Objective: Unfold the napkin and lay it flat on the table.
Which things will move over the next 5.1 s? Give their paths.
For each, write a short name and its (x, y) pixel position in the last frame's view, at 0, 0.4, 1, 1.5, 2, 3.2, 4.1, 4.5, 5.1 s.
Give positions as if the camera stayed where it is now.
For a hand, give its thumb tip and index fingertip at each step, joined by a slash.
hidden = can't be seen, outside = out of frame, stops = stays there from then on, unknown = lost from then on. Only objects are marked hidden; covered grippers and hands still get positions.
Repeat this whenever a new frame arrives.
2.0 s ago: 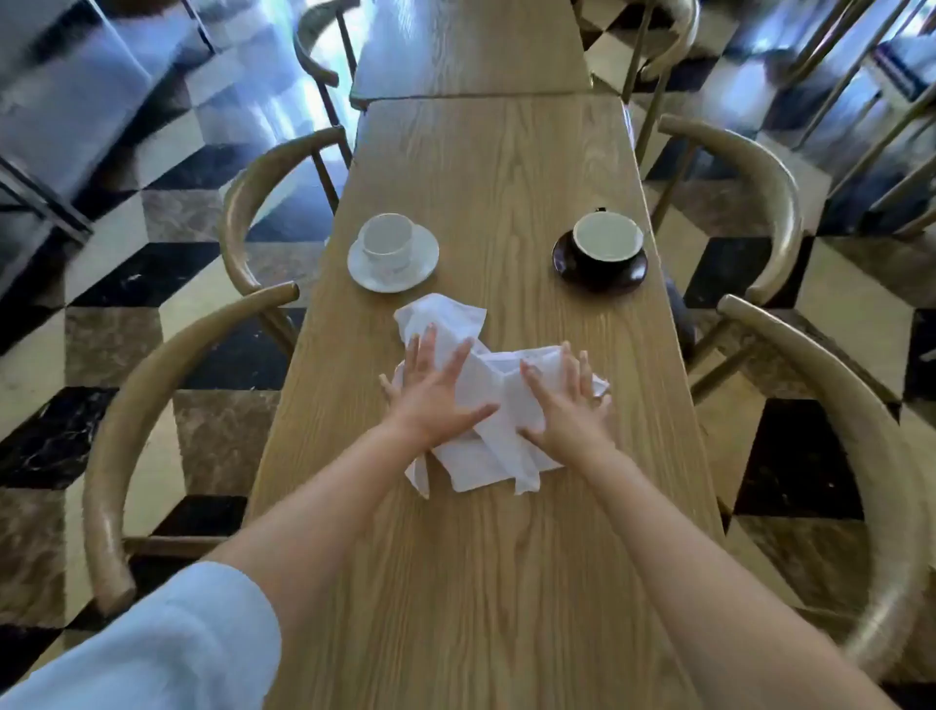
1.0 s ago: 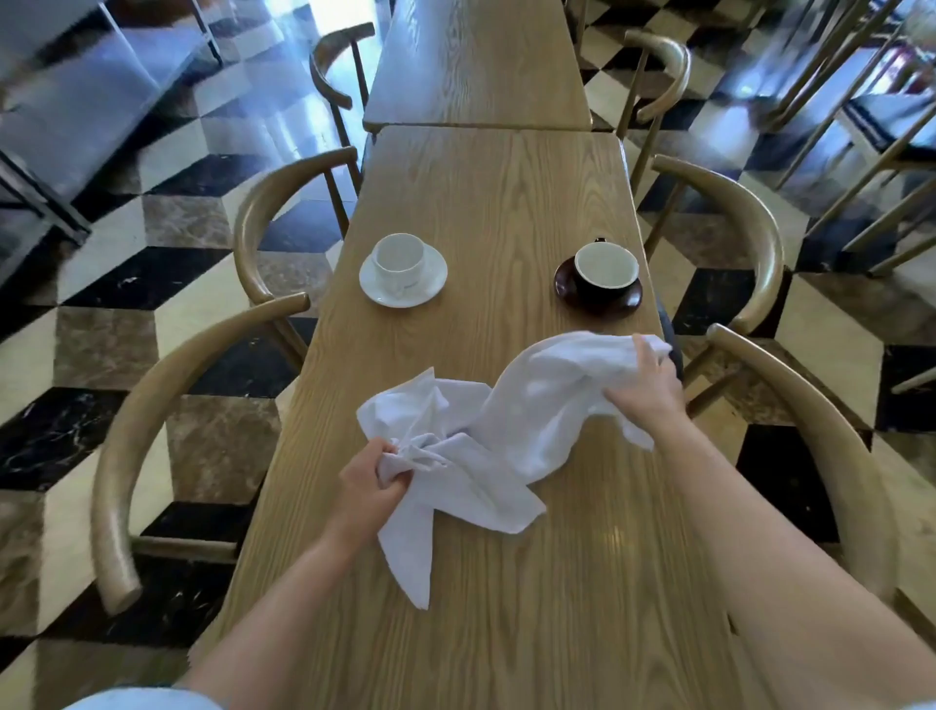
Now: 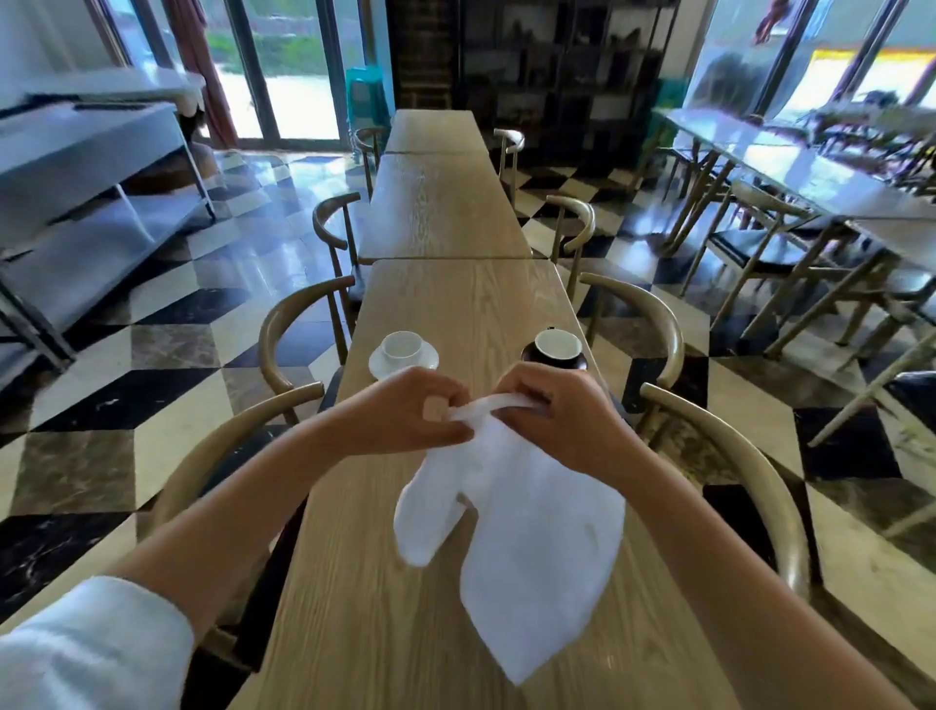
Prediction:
white cloth napkin: (519, 520) (489, 530) (509, 420) (492, 566) (498, 593) (494, 612) (501, 603) (501, 603) (496, 596)
white cloth napkin: (556, 444) (556, 444) (556, 444) (556, 444) (556, 444) (556, 444) (561, 429) (540, 408) (550, 406)
left hand: (479, 429)/(472, 420) (409, 440)/(397, 441) (359, 363)/(362, 365) (391, 702)/(387, 709) outside (472, 615)/(459, 570) (482, 527)/(464, 492) (482, 528)/(462, 494) (430, 517)/(420, 483)
right hand: (492, 412)/(496, 408) (541, 447)/(552, 443) (614, 394)/(652, 401) outside outside (522, 623)/(524, 579) (539, 468)/(504, 433) (518, 391)/(515, 375) (529, 503)/(531, 471)

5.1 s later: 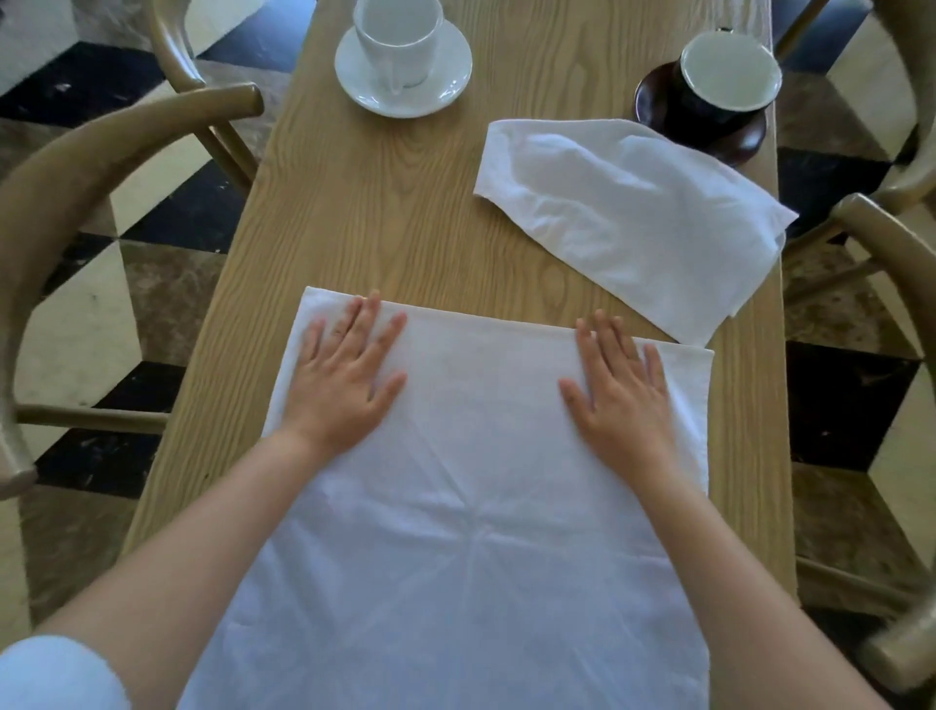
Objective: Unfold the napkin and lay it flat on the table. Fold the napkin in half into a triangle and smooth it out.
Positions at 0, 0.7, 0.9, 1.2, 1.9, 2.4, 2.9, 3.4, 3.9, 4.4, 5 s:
white cloth napkin: (477, 520) (465, 537) (472, 526) (480, 522) (422, 538) (407, 567) (389, 564) (379, 572) (380, 573) (382, 581) (399, 515)
left hand: (399, 373)/(394, 312) (365, 440)/(363, 375) (379, 415)/(356, 349) (496, 511)/(496, 445) (404, 581)/(416, 591) (280, 668)/(291, 656) outside outside outside (395, 650)/(381, 566) (245, 609)/(232, 599)
right hand: (568, 381)/(585, 325) (583, 435)/(609, 378) (665, 393)/(726, 358) (678, 382)/(678, 394) (413, 630)/(409, 600) outside outside outside outside (560, 646)/(571, 663) (566, 628)/(596, 589)

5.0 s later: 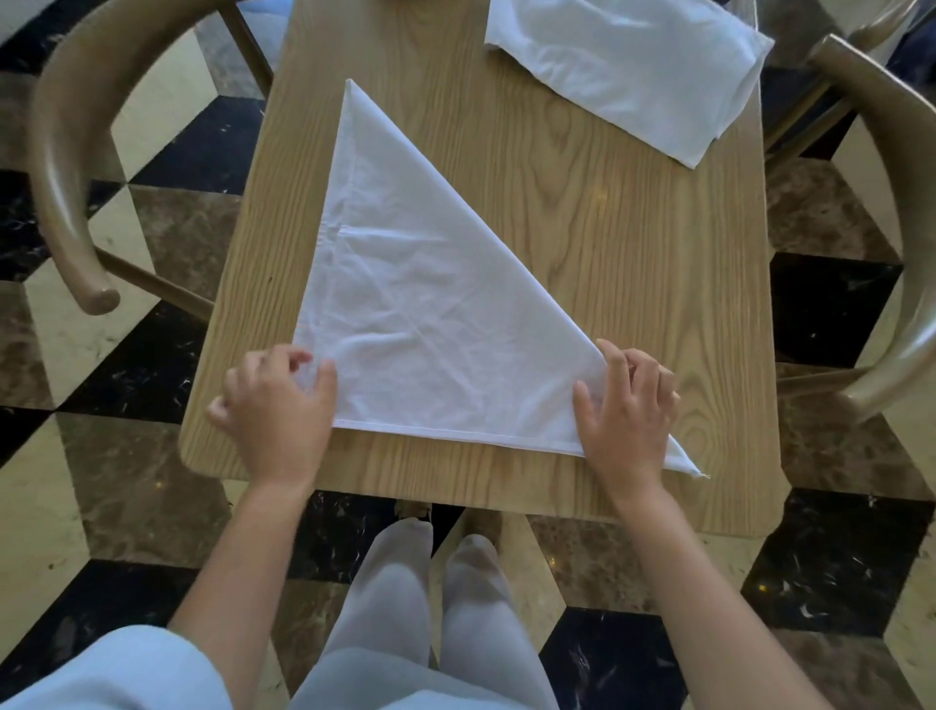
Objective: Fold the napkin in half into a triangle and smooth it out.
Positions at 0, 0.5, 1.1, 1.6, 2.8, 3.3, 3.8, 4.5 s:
white cloth napkin: (436, 315) (428, 316) (434, 313) (434, 314) (434, 313) (432, 322) (440, 319) (469, 323)
left hand: (320, 357)/(306, 360) (315, 369)/(291, 405) (307, 383)/(303, 399) (298, 384)/(285, 367) (405, 377)/(365, 317) (406, 379)/(367, 319) (405, 380)/(367, 321) (417, 271)/(435, 228)
right hand: (583, 386)/(606, 350) (584, 385)/(599, 353) (585, 383)/(600, 352) (584, 385)/(606, 339) (485, 268)/(487, 216) (384, 242)/(367, 191) (408, 127)/(408, 131) (656, 274)/(655, 278)

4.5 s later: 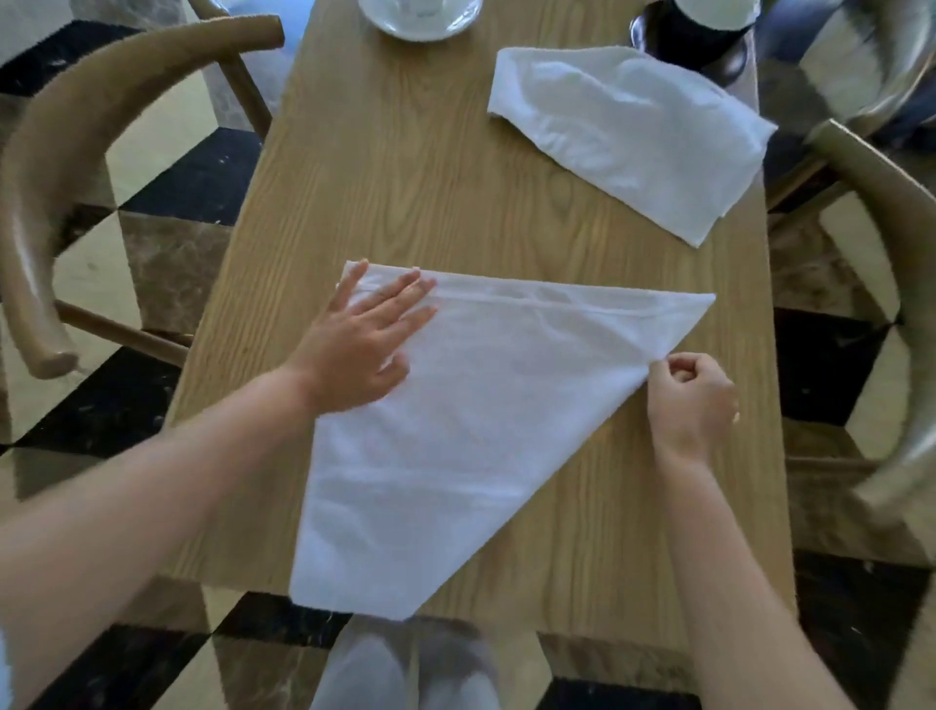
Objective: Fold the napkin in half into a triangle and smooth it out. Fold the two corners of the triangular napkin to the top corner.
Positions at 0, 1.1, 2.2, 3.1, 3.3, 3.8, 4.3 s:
white cloth napkin: (461, 403) (478, 435) (489, 423) (501, 425) (509, 429) (525, 442) (517, 430)
left hand: (408, 350)/(430, 302) (506, 392)/(490, 321) (191, 480)/(163, 425) (192, 455)/(181, 452) (293, 404)/(291, 405) (387, 321)/(396, 293) (373, 324)/(378, 334)
right hand: (662, 362)/(661, 366) (686, 458)/(746, 421) (544, 420)/(566, 362) (352, 421)/(363, 376) (284, 417)/(304, 413) (435, 321)/(426, 327) (505, 238)/(502, 257)

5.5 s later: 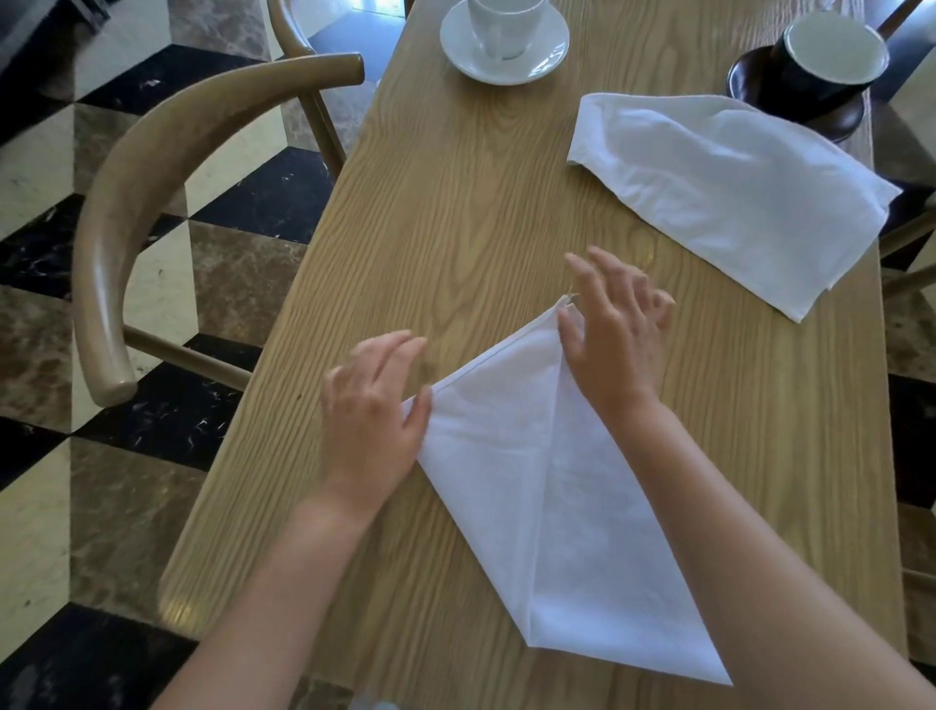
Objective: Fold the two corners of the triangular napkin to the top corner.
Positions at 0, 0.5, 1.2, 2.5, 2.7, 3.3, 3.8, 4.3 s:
white cloth napkin: (563, 498) (561, 500) (563, 492) (565, 495) (564, 500) (577, 494) (543, 468) (540, 467)
left hand: (423, 387)/(421, 345) (520, 501)/(552, 443) (500, 551)/(549, 501) (575, 420)/(556, 346) (576, 420)/(558, 346) (559, 413)/(549, 348) (560, 422)/(552, 358) (559, 430)/(556, 367)
right hand: (570, 303)/(576, 260) (551, 327)/(550, 278) (550, 326)/(550, 276) (773, 661)/(816, 646) (820, 688)/(838, 692) (702, 444)/(731, 486) (600, 345)/(606, 367) (599, 338)/(601, 359)

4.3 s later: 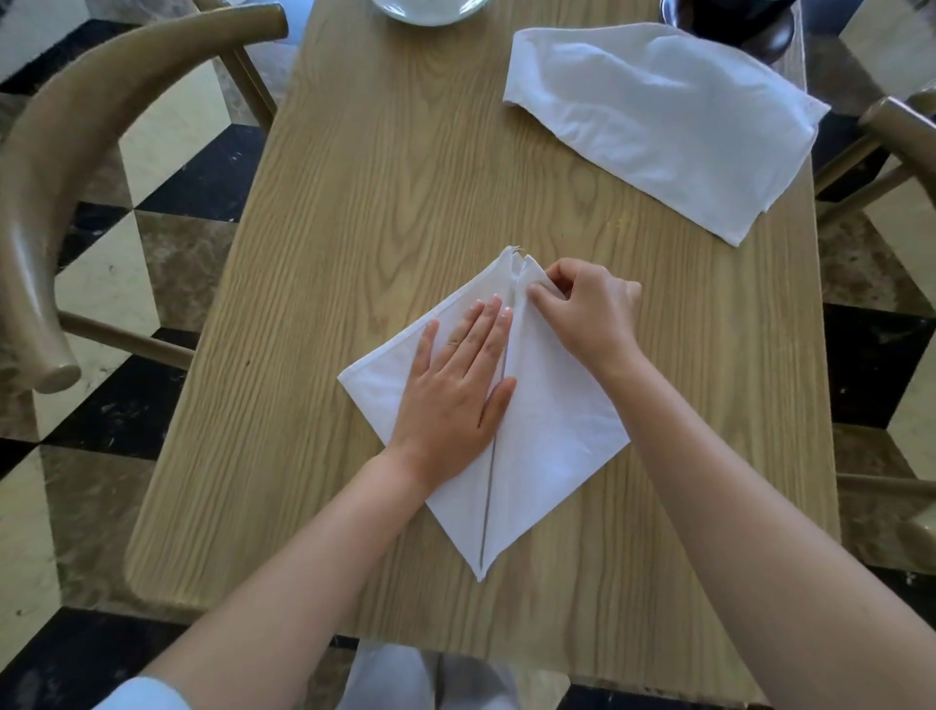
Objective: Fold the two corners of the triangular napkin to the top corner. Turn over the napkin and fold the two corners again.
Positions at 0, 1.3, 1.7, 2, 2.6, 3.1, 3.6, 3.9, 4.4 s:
white cloth napkin: (497, 410) (497, 419) (499, 408) (500, 410) (500, 409) (503, 451) (511, 437) (624, 202) (550, 440)
left hand: (507, 367)/(501, 308) (468, 409)/(477, 343) (526, 370)/(540, 317) (533, 375)/(542, 316) (414, 338)/(394, 292) (410, 378)/(406, 360) (412, 369)/(417, 371) (429, 213)/(422, 210) (502, 451)/(518, 400)
right hand: (543, 278)/(546, 297) (581, 395)/(603, 333) (561, 443)/(606, 390) (562, 407)/(609, 354) (590, 379)/(616, 355) (605, 410)/(602, 406) (624, 381)/(615, 388) (819, 233)/(815, 241) (641, 463)/(632, 407)

